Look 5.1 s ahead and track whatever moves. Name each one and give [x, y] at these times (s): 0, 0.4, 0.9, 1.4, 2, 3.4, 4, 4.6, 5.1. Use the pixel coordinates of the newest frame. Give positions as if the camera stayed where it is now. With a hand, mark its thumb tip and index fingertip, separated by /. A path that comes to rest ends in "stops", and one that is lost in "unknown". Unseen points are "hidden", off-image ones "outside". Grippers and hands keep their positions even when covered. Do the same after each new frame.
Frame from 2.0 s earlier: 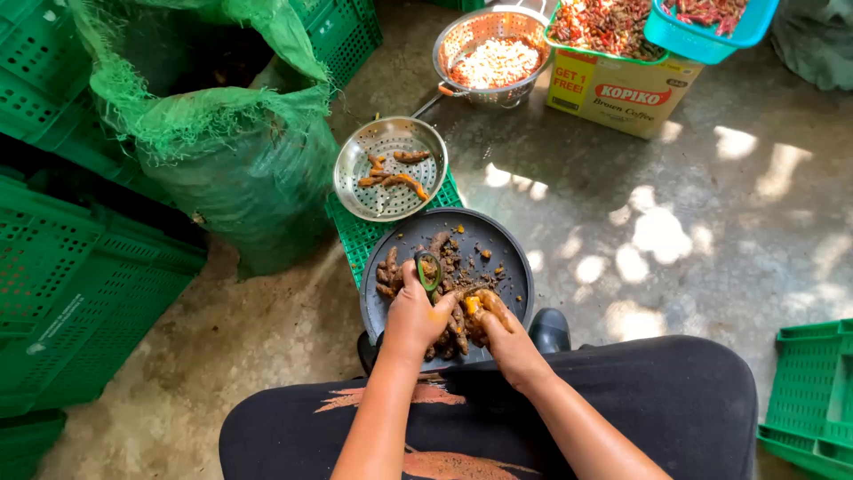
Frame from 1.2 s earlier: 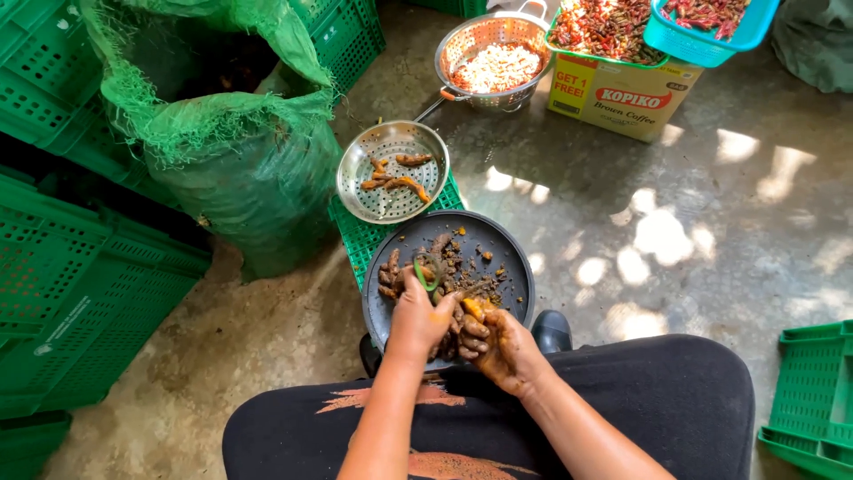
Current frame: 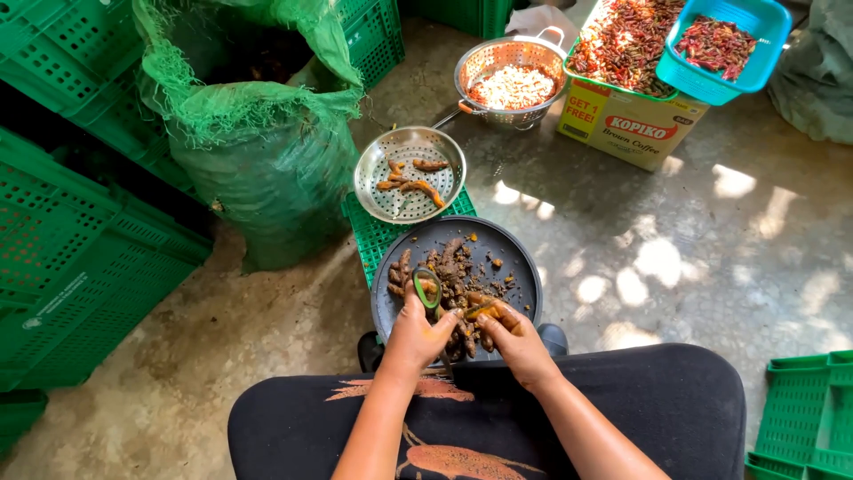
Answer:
green and black scissors: [432, 304] [438, 304] [444, 294] [451, 294] [412, 282] [459, 326] [452, 326] [420, 313] [406, 322]
knobby turmeric root cluster: [468, 328] [475, 319] [482, 320] [485, 324] [478, 329] [485, 333] [483, 333] [457, 319] [457, 319]
small turmeric piece: hidden hidden hidden hidden hidden hidden hidden [479, 310] [410, 196]
left hand: [454, 308]/[431, 284] [457, 310]/[434, 284] [461, 300]/[439, 278] [474, 303]/[449, 281] [434, 289]/[407, 276] [470, 327]/[472, 306] [464, 329]/[472, 306] [435, 315]/[437, 310] [421, 319]/[420, 317]
right hand: [479, 316]/[473, 300] [492, 304]/[486, 286] [491, 309]/[484, 287] [503, 304]/[489, 296] [478, 328]/[468, 303] [489, 321]/[485, 329] [484, 327]/[485, 320] [482, 319]/[483, 304] [448, 229]/[455, 217]

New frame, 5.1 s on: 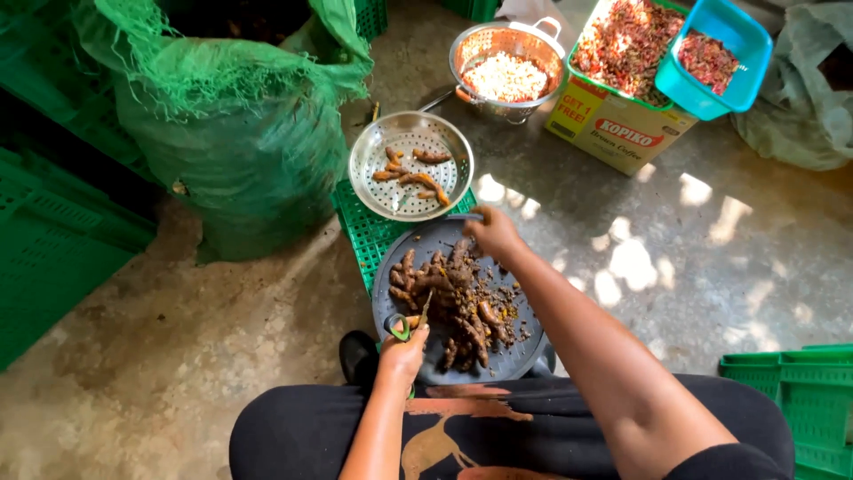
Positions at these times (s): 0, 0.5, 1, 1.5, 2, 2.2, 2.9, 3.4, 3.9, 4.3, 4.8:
green and black scissors: [407, 328] [412, 334] [485, 331] [494, 339] [503, 349] [508, 352] [509, 354] [506, 347] [507, 349] [519, 357] [493, 340]
knobby turmeric root cluster: [476, 324] [471, 335] [562, 348] [631, 347] [615, 334] [618, 336] [614, 338] [618, 337] [632, 337] [618, 337] [595, 331]
left hand: [424, 326]/[421, 322] [430, 336]/[425, 331] [522, 341]/[502, 296] [521, 340]/[518, 337] [530, 350]/[531, 347] [530, 352]/[534, 347] [530, 353]/[535, 350] [526, 349]/[534, 342] [532, 349]/[535, 337] [530, 359]/[542, 349] [521, 337]/[519, 320]
right hand: [457, 230]/[461, 217] [487, 328]/[495, 315] [541, 339]/[523, 310] [577, 340]/[537, 297] [539, 339]/[539, 298] [537, 337]/[540, 301] [532, 341]/[536, 315] [539, 338]/[535, 310] [543, 330]/[547, 319] [536, 338]/[536, 309] [554, 317]/[543, 293]

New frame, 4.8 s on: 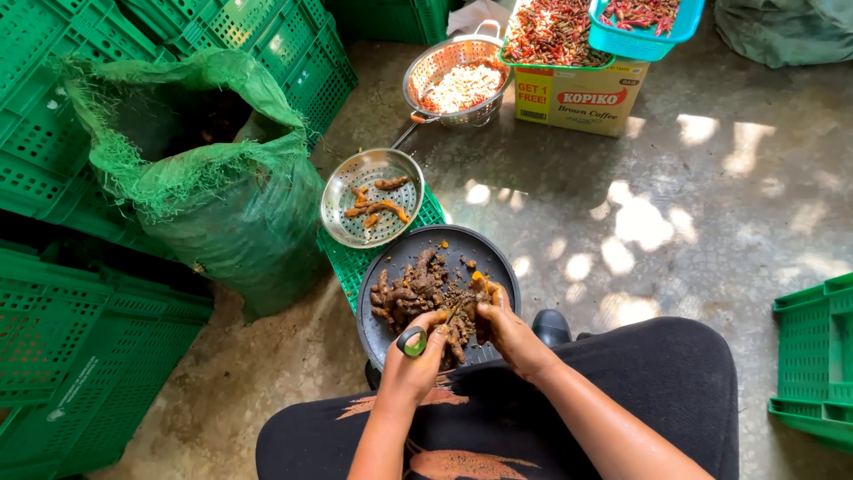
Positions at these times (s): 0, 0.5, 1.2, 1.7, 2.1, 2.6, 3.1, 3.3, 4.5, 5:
left hand: [441, 332]/[446, 317] [446, 340]/[450, 332] [449, 342]/[457, 326] [454, 334]/[458, 319] [440, 334]/[442, 324] [438, 346]/[449, 341] [437, 350]/[442, 329] [432, 355]/[452, 310] [431, 322]/[432, 302] [431, 347]/[442, 318]
right hand: [481, 306]/[475, 286] [470, 333]/[463, 298] [462, 323]/[470, 286] [460, 318]/[469, 289] [451, 324]/[462, 288] [449, 340]/[454, 297] [442, 341]/[441, 312] [448, 334]/[439, 317] [460, 340]/[453, 295] [452, 330]/[453, 302]

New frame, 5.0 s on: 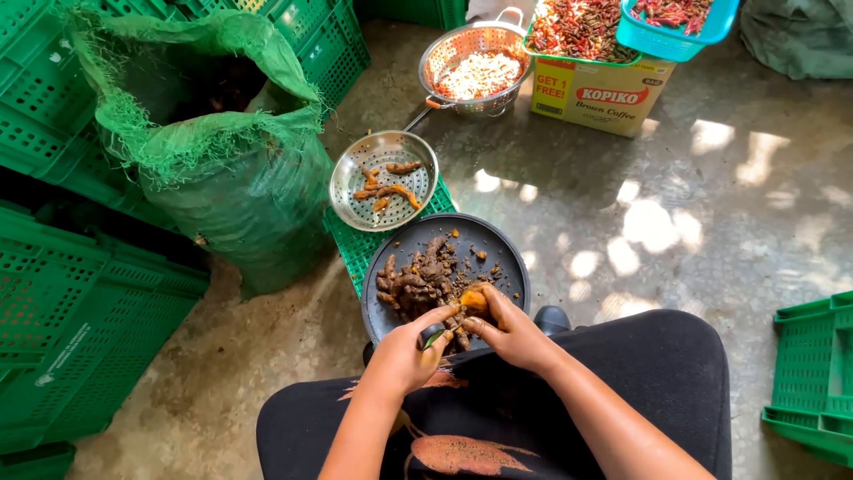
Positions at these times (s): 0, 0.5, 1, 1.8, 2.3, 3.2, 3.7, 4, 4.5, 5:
green and black scissors: [436, 333] [427, 333] [414, 336] [442, 350] [428, 333] [392, 310] [412, 328] [413, 332] [394, 328] [419, 331]
knobby turmeric root cluster: [471, 309] [469, 317] [470, 316] [471, 313] [468, 316] [470, 331] [466, 310] [463, 318] [463, 309] [463, 320]
left hand: [444, 337]/[456, 308] [447, 336]/[458, 311] [455, 343]/[457, 330] [447, 343]/[444, 315] [446, 330]/[454, 295] [414, 299]/[417, 284] [445, 310]/[448, 301] [448, 320]/[452, 299] [420, 308]/[421, 295] [444, 314]/[445, 300]
right hand: [465, 321]/[466, 293] [459, 327]/[476, 320] [468, 341]/[459, 300] [453, 325]/[461, 310] [456, 331]/[454, 292] [469, 309]/[456, 299] [467, 315]/[468, 289] [462, 322]/[466, 301] [466, 310]/[471, 289] [477, 304]/[470, 296]

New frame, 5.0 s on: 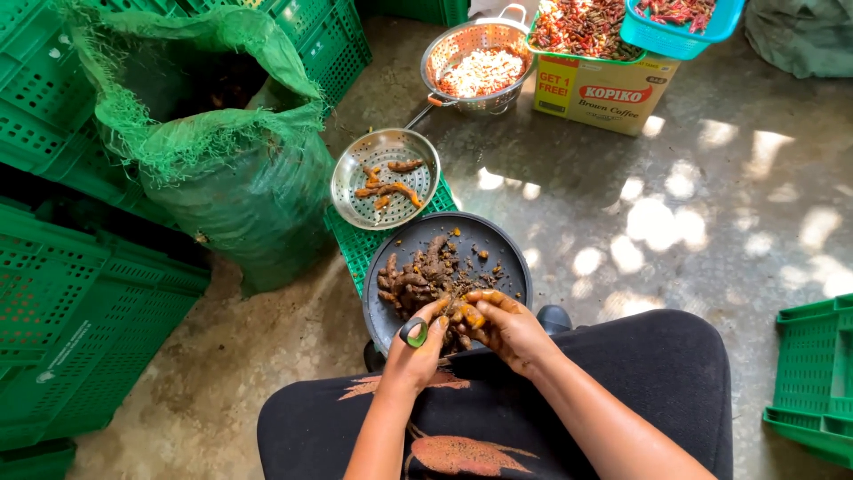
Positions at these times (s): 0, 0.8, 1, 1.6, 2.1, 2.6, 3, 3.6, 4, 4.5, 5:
green and black scissors: [418, 331] [437, 336] [442, 343] [423, 335] [399, 335] [407, 334] [401, 327] [428, 331] stops
knobby turmeric root cluster: [462, 320] [465, 310] [465, 309] [468, 310] [467, 313] [455, 317] [458, 313] [464, 305] [475, 309] [474, 308] [482, 308]
left hand: [444, 314]/[444, 300] [444, 332]/[448, 307] [442, 338]/[452, 303] [457, 317]/[454, 294] [434, 320]/[443, 304] [437, 322]/[441, 308] [436, 318]/[438, 298] [458, 324]/[456, 289] [469, 317]/[467, 300] [475, 320]/[471, 297] [480, 326]/[477, 306]
right hand: [477, 304]/[470, 296] [465, 323]/[456, 300] [468, 322]/[460, 306] [460, 317]/[468, 301] [455, 321]/[469, 298] [449, 326]/[464, 305] [459, 320]/[461, 289] [461, 323]/[464, 281] [459, 312]/[464, 292] stops

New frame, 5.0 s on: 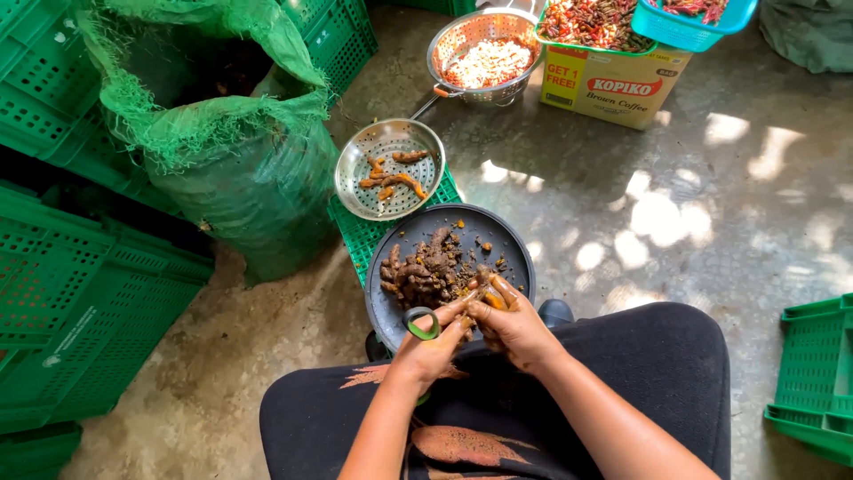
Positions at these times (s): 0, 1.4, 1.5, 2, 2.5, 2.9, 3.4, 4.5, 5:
green and black scissors: [428, 324] [420, 324] [424, 322] [433, 329] [438, 328] [436, 331] [435, 314] [430, 306] [436, 305]
knobby turmeric root cluster: [486, 300] [481, 297] [476, 300] [486, 293] [489, 291] [482, 292] [479, 314] [474, 313] [472, 310]
left hand: [484, 318]/[482, 299] [477, 318]/[478, 304] [482, 327]/[478, 311] [473, 318]/[471, 292] [475, 308]/[465, 287] [468, 315]/[457, 291] [465, 319]/[450, 283] [448, 299]/[453, 288] [455, 300]/[443, 268]
right hand: [469, 303]/[474, 286] [467, 316]/[473, 284] [466, 321]/[468, 292] [472, 304]/[481, 280] [475, 295]/[484, 276] [463, 298]/[475, 277] [462, 325]/[458, 302] [466, 315]/[467, 304] [475, 285]/[463, 284]

